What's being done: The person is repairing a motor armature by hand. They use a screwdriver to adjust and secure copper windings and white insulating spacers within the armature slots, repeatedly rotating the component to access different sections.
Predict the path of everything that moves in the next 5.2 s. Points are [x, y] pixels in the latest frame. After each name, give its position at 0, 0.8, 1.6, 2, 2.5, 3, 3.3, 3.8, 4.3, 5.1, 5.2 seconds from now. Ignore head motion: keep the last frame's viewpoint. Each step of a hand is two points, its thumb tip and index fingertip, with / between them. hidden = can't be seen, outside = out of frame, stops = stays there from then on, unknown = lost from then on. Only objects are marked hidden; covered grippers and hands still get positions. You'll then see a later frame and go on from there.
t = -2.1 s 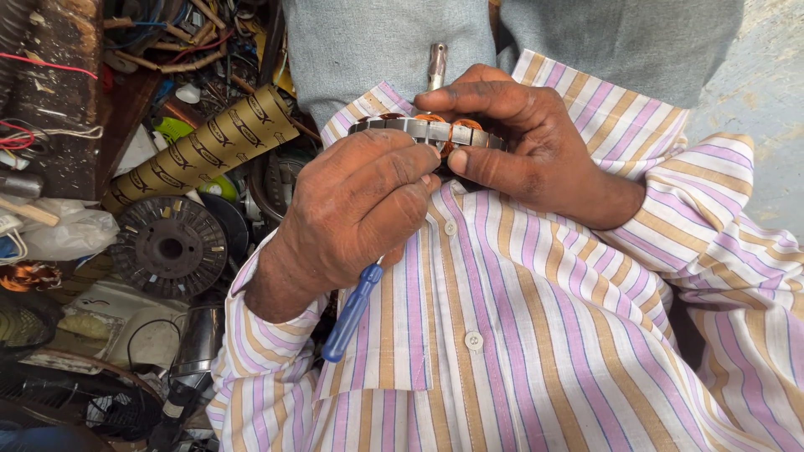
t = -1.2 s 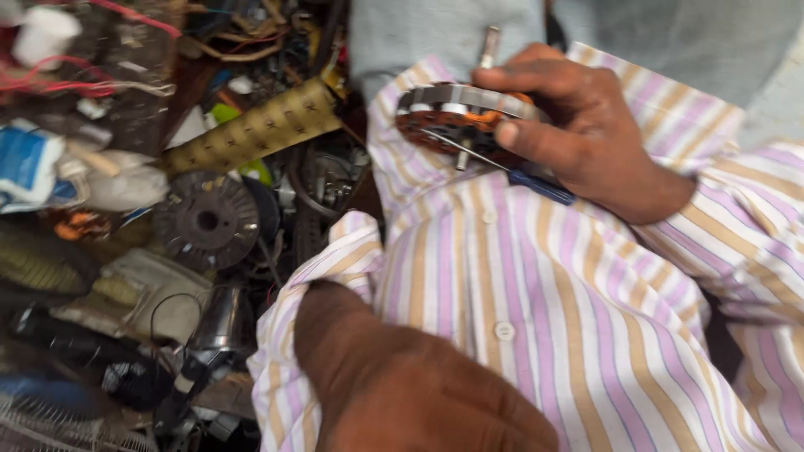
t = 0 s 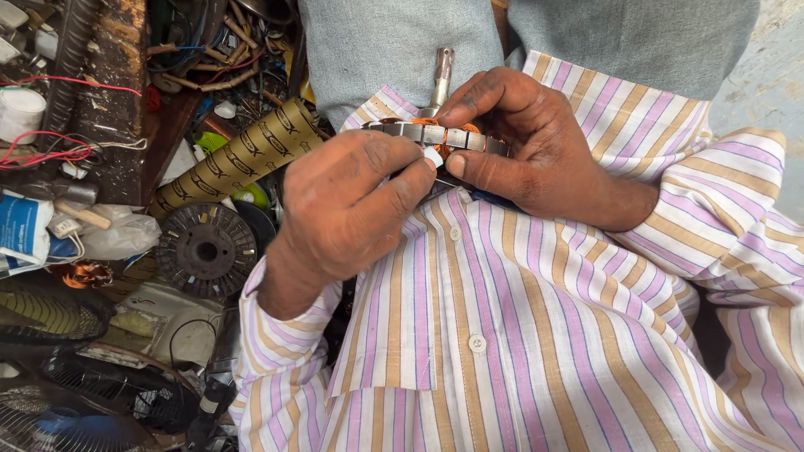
copper-wound motor armature with shaft: [435, 137] [430, 133] [437, 132] [427, 144] [417, 147] [420, 173] [424, 169] [418, 161] [418, 159] [407, 161] [409, 157]
small white insulating spacer: [432, 157] [446, 147] [453, 143] [440, 162] [437, 158] [458, 168] hidden hidden hidden [415, 177] [422, 172]
left hand: [421, 170]/[429, 164] [441, 160]/[443, 152] [453, 156]/[452, 152] [428, 187]/[408, 113] [425, 166]/[410, 136] [442, 212]/[424, 161] [440, 197]/[409, 156] [454, 216]/[421, 169] [460, 221]/[439, 186] [429, 192]/[418, 179] [427, 190]/[421, 176]
right hand: [454, 165]/[455, 136] [455, 163]/[451, 126] [463, 157]/[457, 124] [461, 173]/[455, 138] [454, 164]/[450, 134] [481, 198]/[471, 163] [485, 189]/[475, 155] [481, 205]/[469, 170] [480, 221]/[467, 191] [434, 189]/[431, 149] [437, 188]/[430, 140]

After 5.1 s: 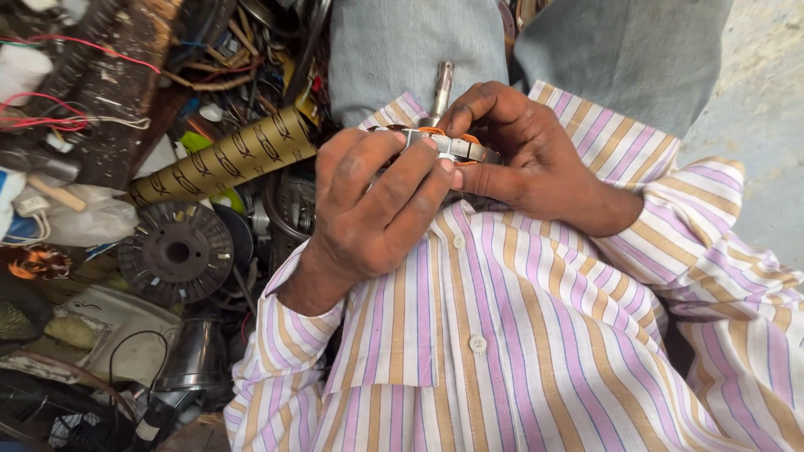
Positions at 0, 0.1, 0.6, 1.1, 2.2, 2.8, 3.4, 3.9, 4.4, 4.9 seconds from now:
copper-wound motor armature with shaft: [436, 147] [438, 144] [449, 135] [440, 140] [440, 119] [444, 108] [431, 122] [411, 128] [331, 151] [429, 221]
blue-handled screwdriver: [479, 188] [479, 188] [479, 188] [479, 188] [435, 186] [457, 217] [369, 295] [369, 295] [369, 295] hidden
left hand: [455, 175]/[451, 159] [452, 174]/[451, 158] [448, 181]/[445, 167] [413, 168]/[438, 142] [452, 191]/[455, 178] [438, 224]/[443, 218] [382, 51]/[386, 32] [379, 18]/outside [294, 18]/[318, 55] [528, 137]/[537, 136]
right hand: [453, 178]/[456, 140] [457, 177]/[456, 132] [461, 160]/[467, 115] [462, 168]/[465, 122] [494, 109]/[509, 66] [488, 69]/[501, 40] [486, 129]/[496, 74] [465, 178]/[460, 151] [540, 219]/[518, 196] [498, 263]/[484, 229]

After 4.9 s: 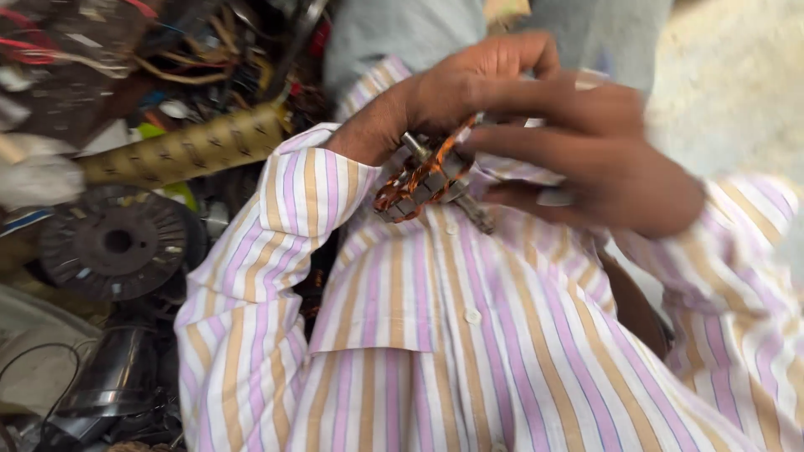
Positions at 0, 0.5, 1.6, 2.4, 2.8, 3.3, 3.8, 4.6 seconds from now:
copper-wound motor armature with shaft: [430, 176] [453, 133] [451, 135] [467, 133] [470, 136] [468, 139] [480, 134] [466, 150]
left hand: [529, 90]/[534, 97] [416, 67]/[416, 61] [429, 161]/[446, 140] [473, 167]/[476, 158] [490, 166]/[488, 152] [423, 138]/[428, 122] [443, 147]/[450, 122] [379, 11]/[379, 23]
right hand: [503, 195]/[496, 150] [463, 158]/[471, 118] [467, 161]/[461, 124] [477, 165]/[467, 116] [479, 161]/[475, 119] [479, 161]/[472, 126] [488, 152]/[489, 120] [475, 177]/[474, 147]

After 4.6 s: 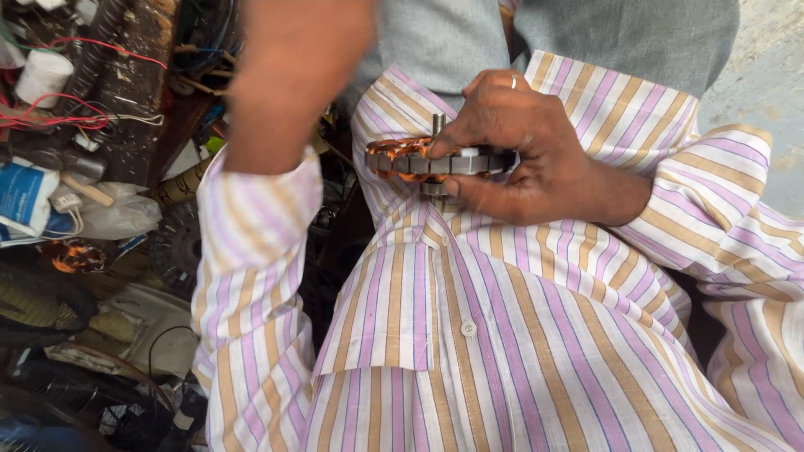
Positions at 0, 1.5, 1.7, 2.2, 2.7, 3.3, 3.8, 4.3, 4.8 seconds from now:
copper-wound motor armature with shaft: [437, 161] [447, 143] [449, 144] [445, 145] [434, 144] [428, 137] [420, 148] [412, 138] [431, 119]
blue-handled screwdriver: hidden [355, 195] [397, 195] [437, 250] [294, 181] [334, 242] [337, 203] [415, 239] [483, 270]
left hand: [333, 7]/[337, 19] [435, 173]/[420, 163] [433, 172]/[444, 156] [460, 191]/[456, 182] [388, 159]/[374, 151] [406, 186]/[398, 189] [383, 164]/[382, 165] [426, 208]/[424, 193] [417, 289]/[421, 277]
right hand: [451, 188]/[445, 156] [449, 175]/[437, 131] [451, 179]/[438, 133] [450, 172]/[437, 137] [441, 167]/[433, 133] [443, 156]/[443, 122] [436, 168]/[437, 133] [441, 152]/[439, 124] [459, 107]/[461, 81]

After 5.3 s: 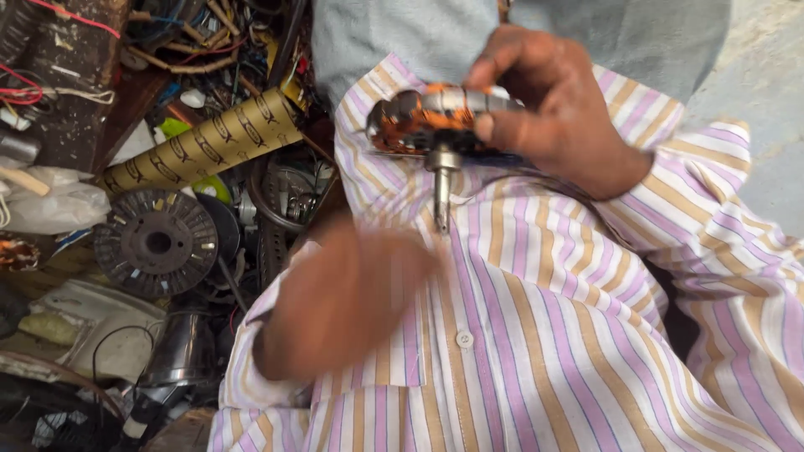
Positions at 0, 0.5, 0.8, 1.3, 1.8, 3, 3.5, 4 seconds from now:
copper-wound motor armature with shaft: [446, 122] [430, 133] [436, 140] [431, 139] [432, 139] [436, 133] [438, 141] [429, 133]
blue-handled screwdriver: [473, 213] [449, 162] hidden hidden hidden hidden hidden hidden
small white insulating spacer: hidden hidden hidden [422, 154] [425, 158] [440, 143] [435, 155] [424, 137]
left hand: [424, 261]/[433, 237] outside/[445, 447] [428, 239]/[426, 224] [426, 174]/[419, 165] [426, 175]/[420, 167] [440, 163]/[437, 154] [436, 168]/[420, 112] [424, 140]/[415, 111]
right hand: [480, 122]/[479, 87] [463, 145]/[468, 107] [463, 162]/[468, 118] [454, 169]/[454, 124] [451, 173]/[452, 126] [452, 170]/[456, 125] [449, 175]/[457, 125] [446, 144]/[454, 110]

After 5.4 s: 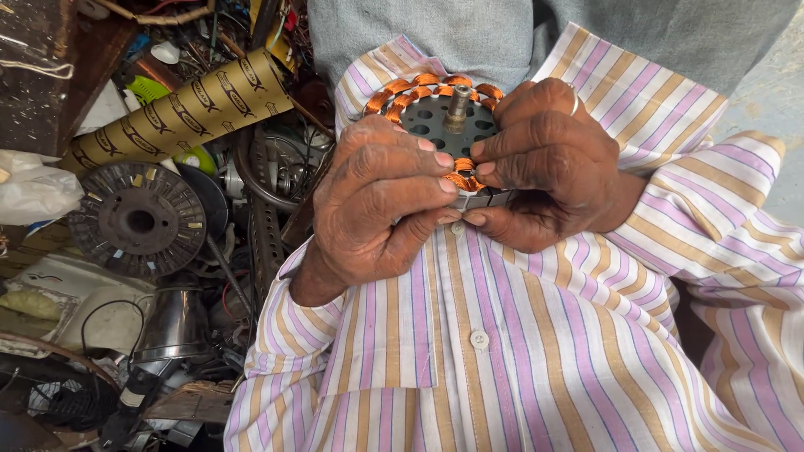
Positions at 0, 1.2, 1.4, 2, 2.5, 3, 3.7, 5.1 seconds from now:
copper-wound motor armature with shaft: [440, 136] [456, 138] [460, 139] [444, 101] [450, 116] [425, 142] [436, 118] [447, 124]
blue-handled screwdriver: hidden hidden hidden [320, 154] [294, 172] [257, 198] [310, 227] [295, 260]
left hand: [457, 215]/[445, 194] [447, 187]/[447, 165] [443, 186]/[430, 171] [348, 146]/[344, 139] [398, 166]/[404, 138] [319, 204]/[294, 182] [377, 224]/[355, 201] [374, 217]/[348, 202]
right hand: [464, 218]/[490, 175] [472, 218]/[488, 183] [473, 217]/[492, 181] [499, 113]/[514, 63] [482, 134]/[523, 60] [441, 230]/[457, 183] [446, 205]/[456, 156] [438, 205]/[452, 165]

